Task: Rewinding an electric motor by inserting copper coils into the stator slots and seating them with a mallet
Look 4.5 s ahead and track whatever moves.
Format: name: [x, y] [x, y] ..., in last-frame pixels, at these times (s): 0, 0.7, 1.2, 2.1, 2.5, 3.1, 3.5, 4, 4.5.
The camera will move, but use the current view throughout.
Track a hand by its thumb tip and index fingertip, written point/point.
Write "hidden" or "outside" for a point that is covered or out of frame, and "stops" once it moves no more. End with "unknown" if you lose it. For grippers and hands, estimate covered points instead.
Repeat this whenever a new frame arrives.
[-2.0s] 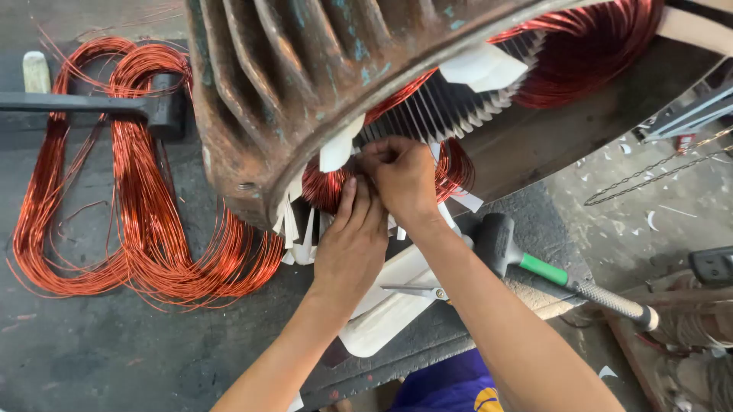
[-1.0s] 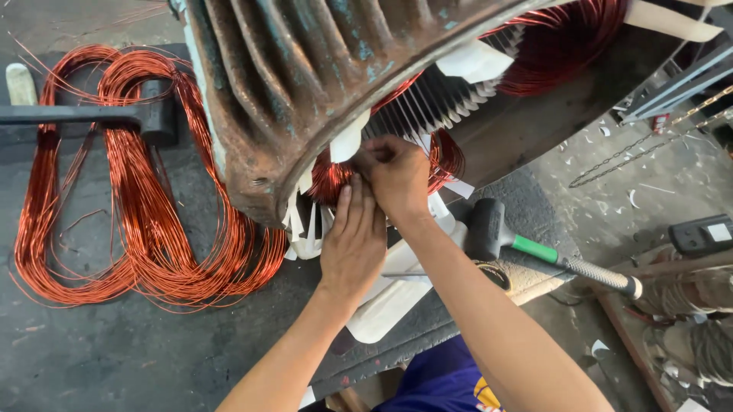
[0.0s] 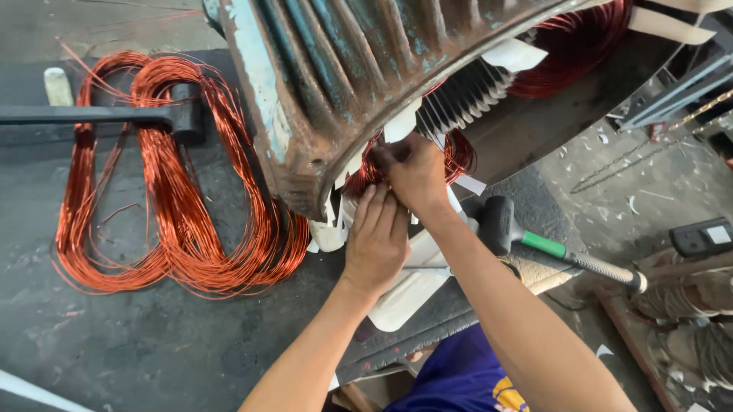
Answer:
copper wire coil: [395, 183] [413, 179] [395, 171] [408, 175] [415, 176] [416, 179] [409, 175] [402, 176] [400, 173]
left hand: [399, 216]/[402, 207] [397, 182]/[406, 157] [376, 147]/[371, 151] [385, 148]/[389, 151] [402, 153]/[391, 158] [393, 158]/[380, 160] [378, 150]/[375, 154] [374, 158]/[373, 152] [375, 158]/[372, 145]
right hand: [376, 150]/[389, 153] [382, 162]/[385, 168] [404, 183]/[394, 177] [411, 174]/[409, 179] [419, 177]/[409, 170] [425, 180]/[415, 175] [422, 178]/[415, 183] [421, 179]/[415, 180] [409, 175]/[412, 185]

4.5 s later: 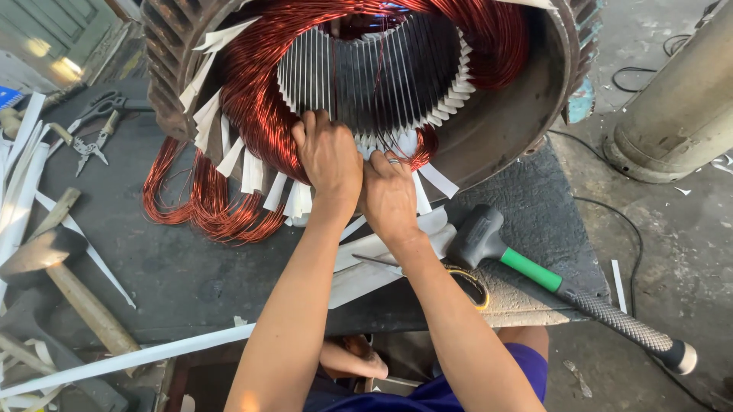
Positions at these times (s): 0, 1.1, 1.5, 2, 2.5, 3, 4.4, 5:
left hand: [349, 152]/[341, 139] [344, 153]/[334, 154] [341, 168]/[345, 150] [347, 176]/[348, 152] stops
right hand: [359, 168]/[365, 179] [351, 169]/[359, 167] [350, 169]/[358, 165] stops

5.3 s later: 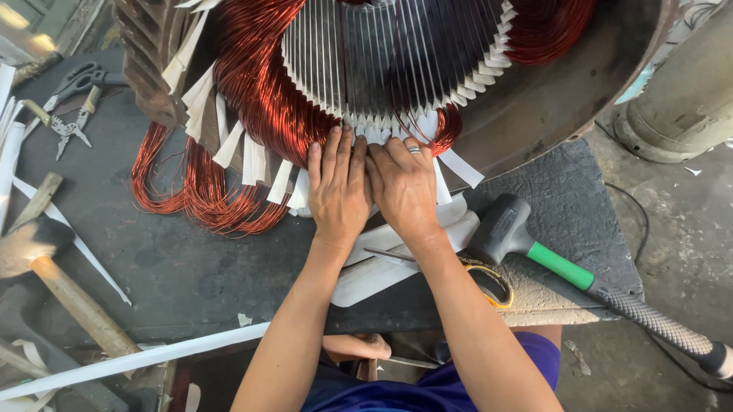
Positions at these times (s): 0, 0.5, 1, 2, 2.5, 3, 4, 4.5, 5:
left hand: [360, 163]/[363, 134] [361, 163]/[363, 135] [361, 163]/[362, 136] [353, 146]/[352, 138] [351, 130]/[353, 137] [349, 128]/[355, 129] [349, 123]/[351, 127] stops
right hand: [367, 155]/[370, 147] [367, 155]/[370, 147] [366, 155]/[370, 148] [364, 156]/[370, 150] [376, 157]/[375, 155] [381, 156]/[383, 165] stops

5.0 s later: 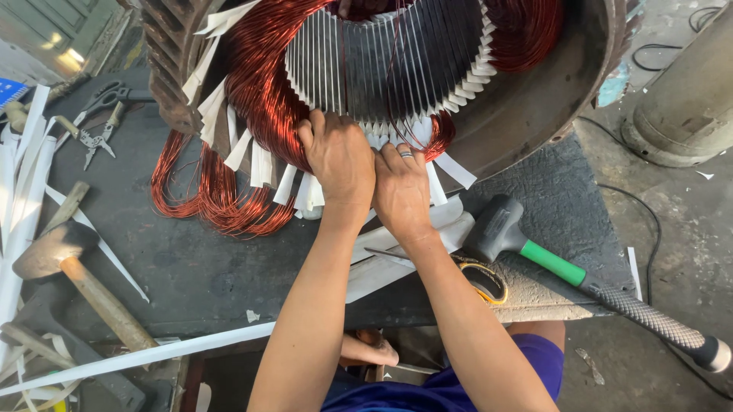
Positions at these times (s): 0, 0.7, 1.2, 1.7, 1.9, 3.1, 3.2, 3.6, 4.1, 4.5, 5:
right hand: [373, 159]/[374, 166] [374, 160]/[375, 167] [372, 159]/[374, 166] [375, 159]/[374, 163] [376, 160]/[375, 163] [374, 162]/[377, 173] [374, 163]/[376, 174] stops

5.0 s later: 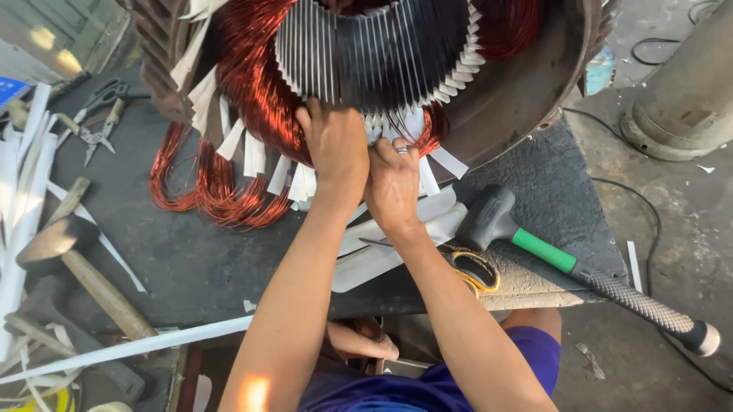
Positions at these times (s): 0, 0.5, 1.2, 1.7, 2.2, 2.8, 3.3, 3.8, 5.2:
black mallet with green handle: [554, 256] [554, 256] [554, 256] [557, 260] [602, 271] [542, 292] [512, 319] [463, 212] [406, 130]
dark flat tamping strip: hidden hidden hidden hidden [315, 291] [318, 311] [233, 293] [344, 181] [336, 135]
copper wire coil: [369, 152] [365, 154] [365, 161] [349, 165] stops
left hand: [343, 119]/[347, 128] [335, 129]/[342, 132] [335, 199]/[333, 189] [348, 311]/[342, 281] [185, 354]/[178, 344] [286, 348]/[293, 333] [303, 341]/[301, 318] [348, 225]/[340, 191] [346, 188]/[340, 159]
right hand: [364, 153]/[368, 169] [366, 155]/[367, 166] [361, 170]/[364, 154] [566, 288]/[576, 252] [600, 304]/[583, 311] [520, 322]/[520, 303] [487, 338]/[484, 302] [444, 243]/[466, 167] [394, 156]/[390, 94]

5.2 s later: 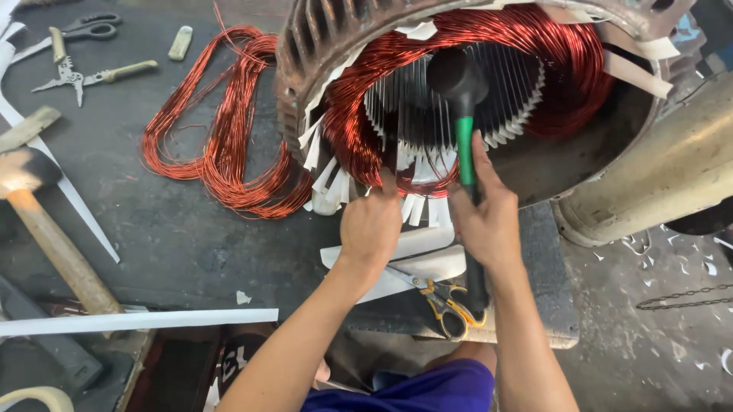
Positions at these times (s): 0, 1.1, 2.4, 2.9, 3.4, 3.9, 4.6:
black mallet with green handle: [467, 172] [409, 188] [472, 161] [472, 160] [476, 163] [452, 166] [438, 183]
dark flat tamping strip: [389, 154] [327, 246] [393, 152] [392, 152] [391, 154] [393, 149] [390, 158]
left hand: [383, 204]/[385, 177] [322, 287]/[316, 266] [384, 205]/[386, 171] [389, 205]/[389, 167] [388, 207]/[385, 173] [390, 200]/[386, 165] [384, 201]/[387, 178]
right hand: [454, 191]/[470, 140] [406, 183]/[416, 156] [467, 174]/[474, 138] [467, 173]/[472, 139] [473, 174]/[477, 140] [450, 177]/[452, 147] [430, 190]/[430, 158]

